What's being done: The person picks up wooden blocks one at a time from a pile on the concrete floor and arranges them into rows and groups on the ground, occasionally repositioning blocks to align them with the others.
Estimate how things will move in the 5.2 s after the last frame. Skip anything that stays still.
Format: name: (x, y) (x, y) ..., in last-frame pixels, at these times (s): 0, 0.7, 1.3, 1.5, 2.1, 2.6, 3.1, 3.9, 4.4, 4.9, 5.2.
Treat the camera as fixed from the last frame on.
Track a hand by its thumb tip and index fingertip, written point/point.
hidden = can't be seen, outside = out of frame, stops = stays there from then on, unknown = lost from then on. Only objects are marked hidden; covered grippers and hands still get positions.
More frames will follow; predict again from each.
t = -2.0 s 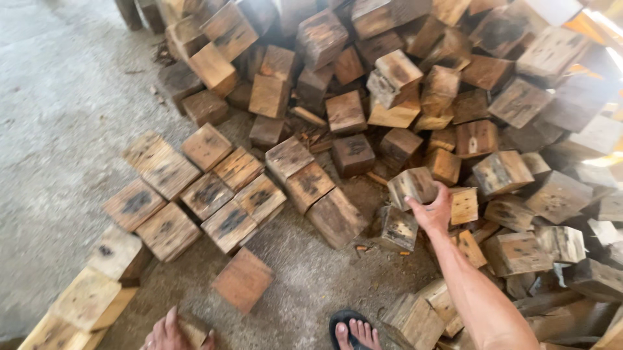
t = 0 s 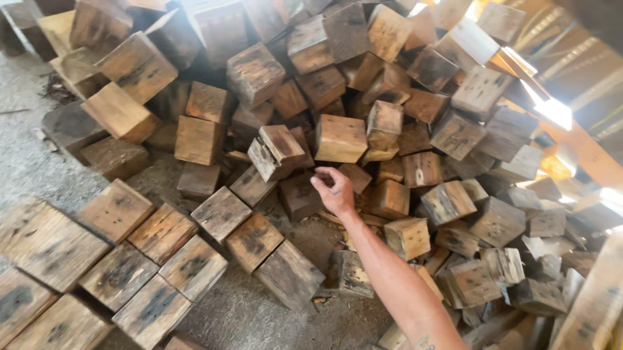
pinkish block with dark nail holes: (426, 282) (426, 282) (426, 282) (426, 282) (426, 282) (426, 282) (413, 288) (372, 296) outside outside outside
right hand: (310, 174)/(314, 164) (337, 208)/(338, 202) outside outside outside (384, 331)/(391, 312) (398, 307)/(434, 261) (383, 303)/(370, 279) outside outside/(246, 346) outside/(246, 349)

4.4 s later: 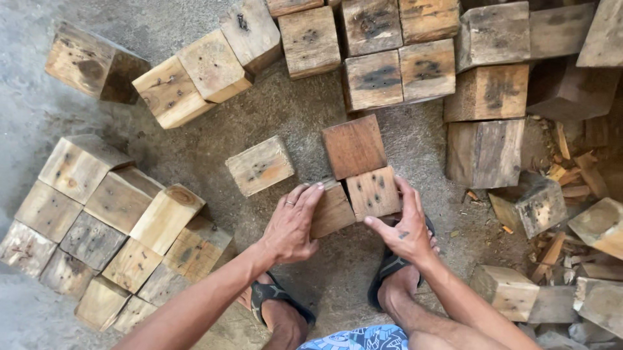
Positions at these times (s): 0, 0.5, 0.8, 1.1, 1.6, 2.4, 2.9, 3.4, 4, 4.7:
pinkish block with dark nail holes: (374, 193) (373, 197) (373, 196) (372, 196) (363, 201) (371, 207) (408, 192) (399, 180) (397, 134) (399, 150)
brown block with dark knots: (330, 208) (331, 210) (319, 223) (321, 222) (318, 208) (315, 210) (347, 202) stops
left hand: (314, 240)/(320, 187) (322, 239)/(313, 184) (312, 228)/(300, 199) (313, 256)/(301, 201) (301, 238)/(302, 188) (301, 242)/(298, 189) (331, 229)/(323, 176) (331, 227)/(321, 175) (346, 201)/(309, 148) (347, 202)/(314, 147)
right hand: (369, 220)/(401, 177) (371, 214)/(397, 173) (374, 210)/(391, 175) (372, 210)/(390, 174) (361, 217)/(381, 182) (374, 231)/(388, 181) (406, 221)/(431, 169) (403, 208)/(417, 152) (395, 162)/(424, 111) (396, 185)/(429, 134)

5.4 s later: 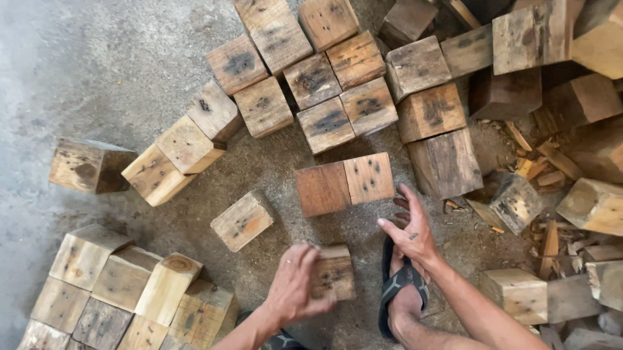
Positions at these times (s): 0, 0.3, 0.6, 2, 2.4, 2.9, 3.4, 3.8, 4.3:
reddish-brown wooden block: (323, 189) (322, 189) (319, 178) (295, 195) (306, 191) (307, 188) (312, 185) (307, 181) (309, 186)
pinkish block with dark nail holes: (369, 178) (369, 179) (366, 164) (353, 169) (353, 169) (353, 169) (353, 169) (353, 169) (358, 169)
pale cream wooden block: (514, 295) (514, 295) (514, 295) (520, 303) (491, 262) (361, 209) (360, 208) (396, 219) (425, 193)
left hand: (329, 292)/(313, 244) (323, 214)/(285, 192) (329, 205)/(293, 179) (312, 232)/(281, 191) (321, 223)/(280, 191) (321, 224)/(278, 193) (325, 224)/(281, 195) (355, 212)/(334, 163) (352, 204)/(343, 155)
right hand: (381, 221)/(403, 185) (373, 210)/(392, 175) (375, 195)/(389, 159) (513, 322)/(577, 291) (478, 299)/(529, 255) (344, 234)/(379, 194) (346, 236)/(382, 189) (396, 242)/(427, 194) (436, 214)/(470, 166)

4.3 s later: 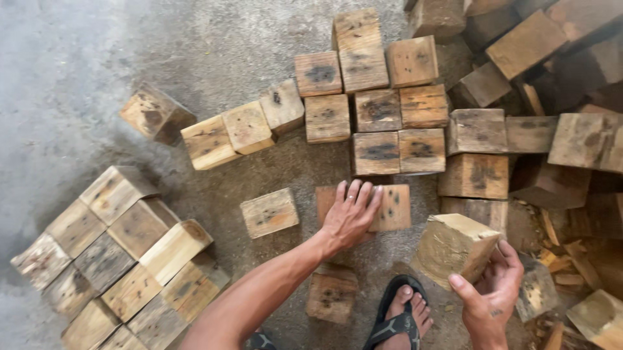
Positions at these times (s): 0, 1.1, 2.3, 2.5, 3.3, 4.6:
reddish-brown wooden block: (337, 206) (339, 259) stops
pinkish block with dark nail holes: (390, 207) (384, 267) stops
pale cream wooden block: (456, 252) (388, 198) (349, 202) (346, 202) (339, 164) (333, 185)
wooden block with large black stain: (376, 153) (376, 153) (376, 153) (376, 153) (377, 156) (374, 191)
orange-tan block with black spot: (422, 150) (422, 150) (422, 150) (422, 150) (421, 151) (417, 195)
left hand: (370, 238)/(380, 190) (366, 220)/(348, 188) (347, 219)/(323, 168) (336, 233)/(327, 169) (327, 193)/(322, 142) (320, 212)/(322, 159)
right hand: (455, 276)/(501, 242) (371, 220)/(408, 189) (356, 235)/(369, 191) (362, 229)/(364, 191) (402, 177)/(446, 147) (377, 225)/(402, 173)

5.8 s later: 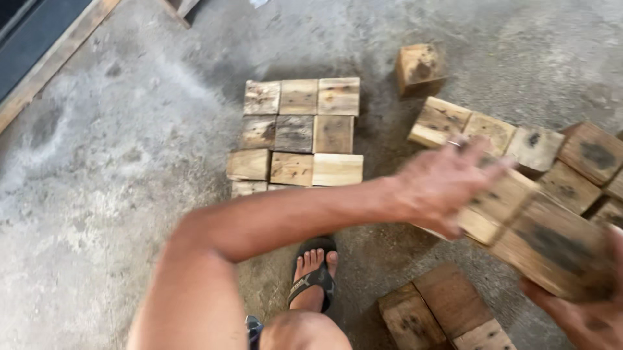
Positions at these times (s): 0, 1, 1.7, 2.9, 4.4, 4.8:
reddish-brown wooden block: (453, 299) (453, 299) (453, 299) (453, 299) (429, 295) (458, 314)
pale cream wooden block: (492, 202) (269, 89) (269, 90) (341, 93) hidden hidden
wooden block with large black stain: (553, 245) (301, 85) (303, 89) (329, 83) stops
orange-tan block with black spot: (609, 272) (332, 76) (341, 84) hidden hidden hidden
left hand: (449, 226)/(506, 160) (266, 120)/(263, 66) (281, 114)/(252, 65) (361, 303)/(407, 277) (408, 322)/(433, 297) (429, 339)/(463, 314)
right hand: (513, 287)/(583, 229) (322, 121)/(325, 59) (344, 122)/(377, 70) outside outside outside

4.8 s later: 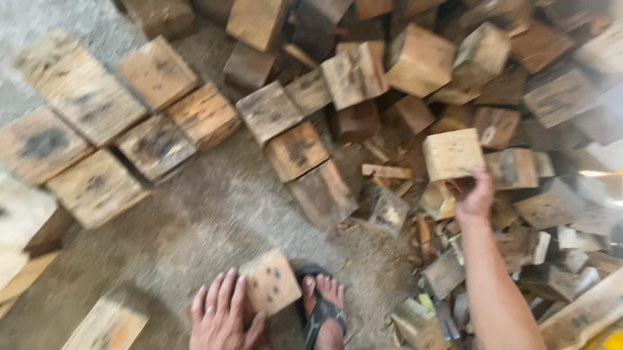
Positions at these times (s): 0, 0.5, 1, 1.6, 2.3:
reddish-brown wooden block: (224, 309) (228, 307) (231, 304) (229, 303) (198, 302)
pinkish block with dark nail holes: (270, 282) (270, 282) (270, 282) (270, 282) (246, 287)
golden yellow wooden block: (454, 156) (302, 235) (248, 238) (254, 234) (256, 227)
left hand: (264, 311)/(240, 275) (222, 315)/(195, 285) (232, 322)/(200, 291) (233, 321)/(200, 287) (191, 320)/(173, 310)
right hand: (479, 164)/(469, 153) (336, 236)/(321, 209) (253, 252)/(243, 211) (265, 232)/(238, 215) (275, 298)/(270, 273)

